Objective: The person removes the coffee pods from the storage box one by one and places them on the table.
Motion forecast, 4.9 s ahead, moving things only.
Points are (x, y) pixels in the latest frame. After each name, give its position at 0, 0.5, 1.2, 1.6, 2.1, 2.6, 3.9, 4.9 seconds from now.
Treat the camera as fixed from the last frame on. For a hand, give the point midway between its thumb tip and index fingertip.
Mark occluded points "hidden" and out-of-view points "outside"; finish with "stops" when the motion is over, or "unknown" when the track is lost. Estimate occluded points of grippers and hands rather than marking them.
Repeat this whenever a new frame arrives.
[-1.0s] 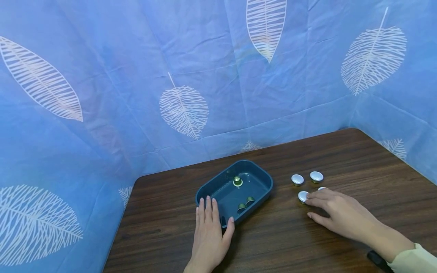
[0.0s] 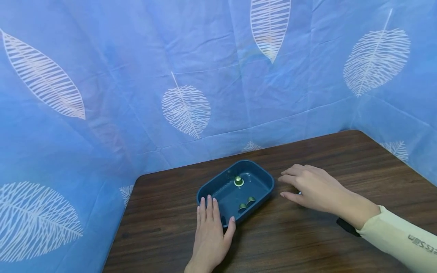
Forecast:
green coffee pod with silver lid: (251, 201) (251, 201) (251, 201) hidden hidden hidden hidden (255, 182)
right hand: (285, 189) (263, 192) (252, 201) (250, 202) (250, 203) (251, 204) (254, 204) (255, 184)

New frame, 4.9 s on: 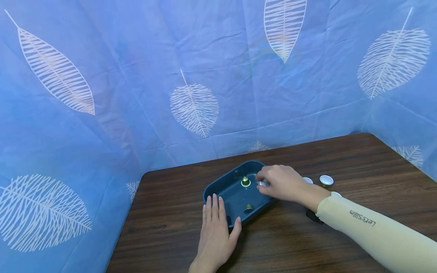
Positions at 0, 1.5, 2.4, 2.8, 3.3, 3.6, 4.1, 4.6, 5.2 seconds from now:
green coffee pod with silver lid: (262, 184) (311, 206) (319, 217) (324, 220) (324, 222) (323, 222) (323, 222) (323, 222) hidden
right hand: (262, 185) (313, 211) (322, 223) (327, 226) (324, 225) (321, 211) (306, 192) (282, 189) (256, 194)

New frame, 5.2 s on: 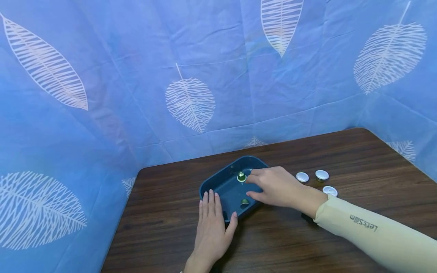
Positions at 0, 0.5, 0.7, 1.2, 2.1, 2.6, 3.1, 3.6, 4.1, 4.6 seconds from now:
green coffee pod with silver lid: (244, 202) hidden hidden hidden hidden hidden hidden (237, 191) (257, 185) (277, 185)
right hand: (252, 190) (240, 200) (240, 203) (240, 207) (246, 206) (247, 205) (241, 201) (240, 192) (257, 186) (277, 189)

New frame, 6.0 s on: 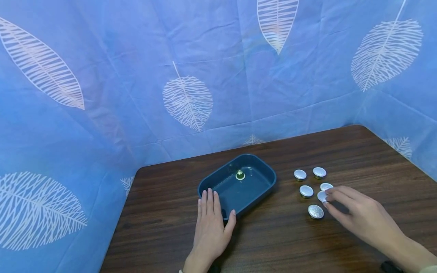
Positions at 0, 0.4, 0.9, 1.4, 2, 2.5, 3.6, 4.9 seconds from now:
green coffee pod with silver lid: (324, 197) (335, 203) (333, 207) (335, 207) (335, 208) (335, 208) (336, 208) hidden
right hand: (331, 205) (342, 212) (343, 217) (346, 219) (343, 219) (339, 218) (336, 211) (262, 176)

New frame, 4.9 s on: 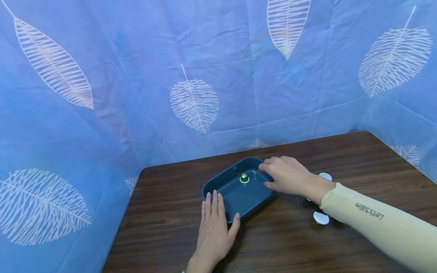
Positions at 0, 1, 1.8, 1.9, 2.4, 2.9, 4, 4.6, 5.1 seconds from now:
green coffee pod with silver lid: (244, 178) (244, 178) (242, 179) (242, 179) (243, 179) (244, 179) (251, 183) (254, 185) (251, 181)
right hand: (267, 179) (253, 182) (249, 184) (249, 184) (249, 184) (249, 182) (253, 178) stops

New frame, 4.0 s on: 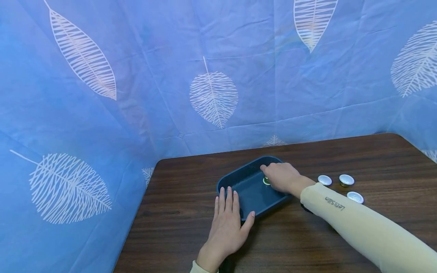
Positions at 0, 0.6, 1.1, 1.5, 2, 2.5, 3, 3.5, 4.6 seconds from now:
green coffee pod with silver lid: (267, 180) (270, 183) (267, 179) (267, 176) (269, 171) (274, 164) (303, 154) (321, 155) (326, 162)
right hand: (269, 176) (270, 178) (269, 178) (270, 176) (274, 175) (281, 170) (309, 160) (329, 162) (333, 168)

